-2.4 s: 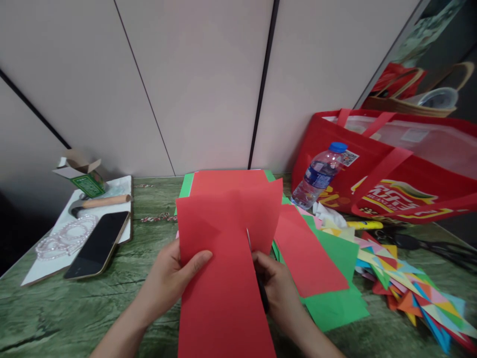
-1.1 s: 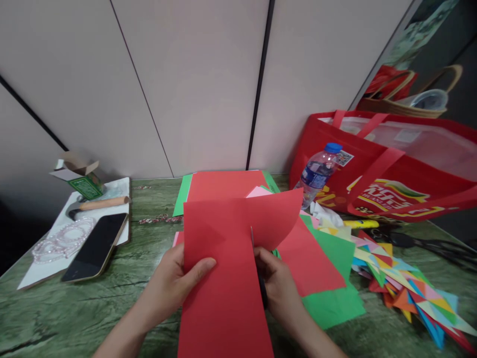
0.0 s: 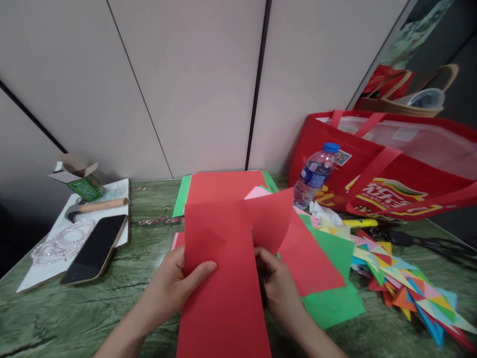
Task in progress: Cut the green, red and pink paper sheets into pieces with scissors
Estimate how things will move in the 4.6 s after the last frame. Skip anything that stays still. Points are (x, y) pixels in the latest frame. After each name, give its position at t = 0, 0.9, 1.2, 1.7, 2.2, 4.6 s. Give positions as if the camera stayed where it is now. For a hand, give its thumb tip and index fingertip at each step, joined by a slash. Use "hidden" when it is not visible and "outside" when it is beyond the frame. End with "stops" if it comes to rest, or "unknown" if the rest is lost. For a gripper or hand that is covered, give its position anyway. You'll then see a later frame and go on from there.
black-handled scissors: (259, 272) (261, 270) (261, 270) (260, 269) (308, 266) (302, 249)
red paper sheet: (224, 268) (226, 270) (226, 270) (226, 269) (187, 305) (249, 265)
left hand: (214, 260)/(217, 262) (216, 264)/(220, 262) (216, 266)/(220, 265) (213, 260)/(214, 259) (153, 337)/(180, 281) (247, 347)/(254, 305)
right hand: (237, 276)/(241, 267) (238, 272)/(243, 265) (239, 273)/(243, 267) (237, 276)/(240, 268) (280, 259)/(284, 244) (282, 231)/(277, 226)

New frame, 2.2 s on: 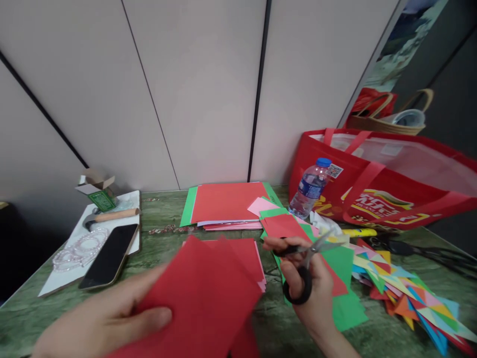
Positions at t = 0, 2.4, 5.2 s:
black-handled scissors: (304, 265) (300, 252) (241, 290)
red paper sheet: (201, 298) (254, 266) (193, 249)
left hand: (174, 323)/(195, 278) (254, 337)/(259, 302) (218, 259)/(216, 252)
right hand: (280, 260)/(284, 247) (282, 235)/(278, 231) (227, 322)/(228, 294)

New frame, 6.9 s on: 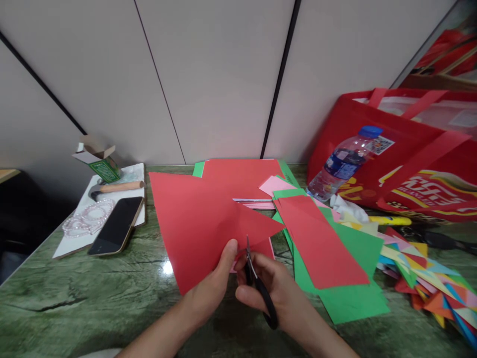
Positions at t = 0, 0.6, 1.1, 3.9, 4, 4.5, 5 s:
black-handled scissors: (255, 276) (254, 276) (255, 275) (256, 268) (259, 268) (292, 236) (272, 240)
red paper sheet: (198, 227) (200, 227) (201, 228) (207, 223) (207, 222) (227, 234) (249, 242)
left hand: (231, 243)/(237, 238) (230, 240)/(241, 242) (230, 241)/(237, 238) (235, 237)/(246, 229) (235, 234)/(245, 221) (256, 254)/(262, 283) (216, 256)/(217, 256)
right hand: (233, 301)/(236, 276) (231, 299)/(239, 279) (229, 297)/(240, 283) (236, 278)/(246, 282) (237, 275)/(247, 279) (276, 233)/(275, 226) (277, 247)/(263, 230)

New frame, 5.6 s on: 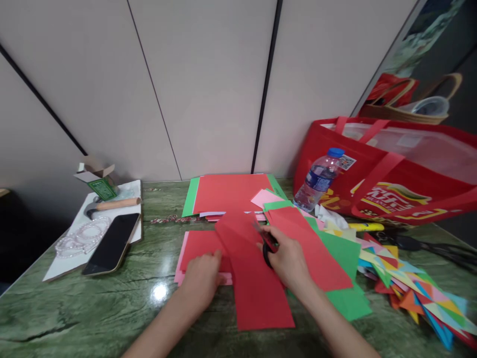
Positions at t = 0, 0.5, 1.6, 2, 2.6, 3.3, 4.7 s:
black-handled scissors: (267, 242) (279, 235) (284, 237) (282, 241) (303, 230) (295, 234) (260, 273)
red paper sheet: (255, 273) (297, 249) (304, 250) stops
red paper sheet: (206, 246) (230, 249) (236, 235) (245, 246) (247, 228) (228, 198) (234, 190)
left hand: (220, 275)/(221, 261) (220, 284)/(217, 230) (220, 240)/(210, 211) (222, 239)/(219, 220) (214, 232)/(218, 224) (212, 231)/(215, 225) (216, 234)/(218, 232)
right hand: (263, 243)/(258, 230) (273, 234)/(272, 225) (269, 231)/(271, 220) (262, 238)/(263, 227) (283, 226)/(295, 224) (276, 233)/(282, 223) (244, 288)/(242, 265)

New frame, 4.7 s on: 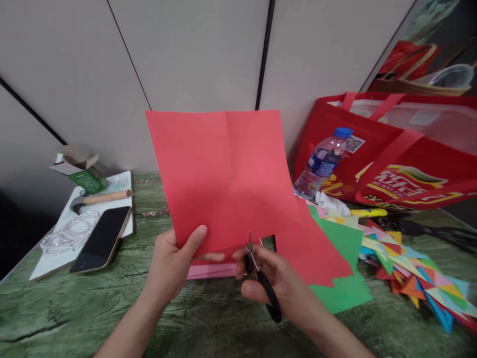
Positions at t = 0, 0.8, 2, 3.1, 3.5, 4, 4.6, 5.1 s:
red paper sheet: (225, 179) (222, 177) (223, 177) (231, 182) (224, 199) (227, 198) stops
left hand: (206, 230)/(209, 226) (206, 232)/(209, 232) (209, 234)/(211, 239) (212, 239)/(215, 251) (195, 227)/(198, 216) (201, 233)/(207, 226) stops
right hand: (238, 289)/(236, 262) (237, 284)/(236, 262) (232, 283)/(241, 268) (235, 278)/(241, 268) (231, 283)/(244, 277) (238, 290)/(239, 272) (231, 283)/(240, 275) (231, 275)/(241, 278)

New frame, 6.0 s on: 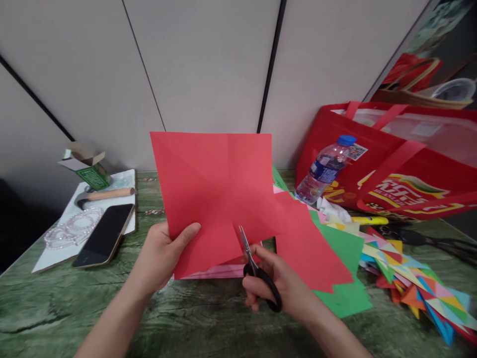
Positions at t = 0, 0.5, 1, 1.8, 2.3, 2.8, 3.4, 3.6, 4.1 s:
black-handled scissors: (253, 266) (258, 272) (265, 269) (265, 270) (266, 273) (262, 270) stops
red paper sheet: (220, 197) (229, 209) (234, 213) (235, 212) (236, 212) (223, 217) (234, 230) stops
left hand: (200, 224)/(203, 221) (214, 233)/(215, 230) (221, 237)/(224, 237) (224, 240)/(222, 246) (222, 240)/(223, 245) (206, 227)/(207, 215) (212, 237)/(213, 225) (212, 237)/(212, 226) (213, 238)/(213, 230)
right hand: (241, 279)/(244, 268) (243, 289)/(237, 245) (240, 283)/(243, 258) (239, 279)/(244, 265) (247, 267)/(248, 267) (239, 273)/(246, 270) (237, 277)/(241, 257) (236, 275)/(242, 258) (237, 279)/(244, 263)

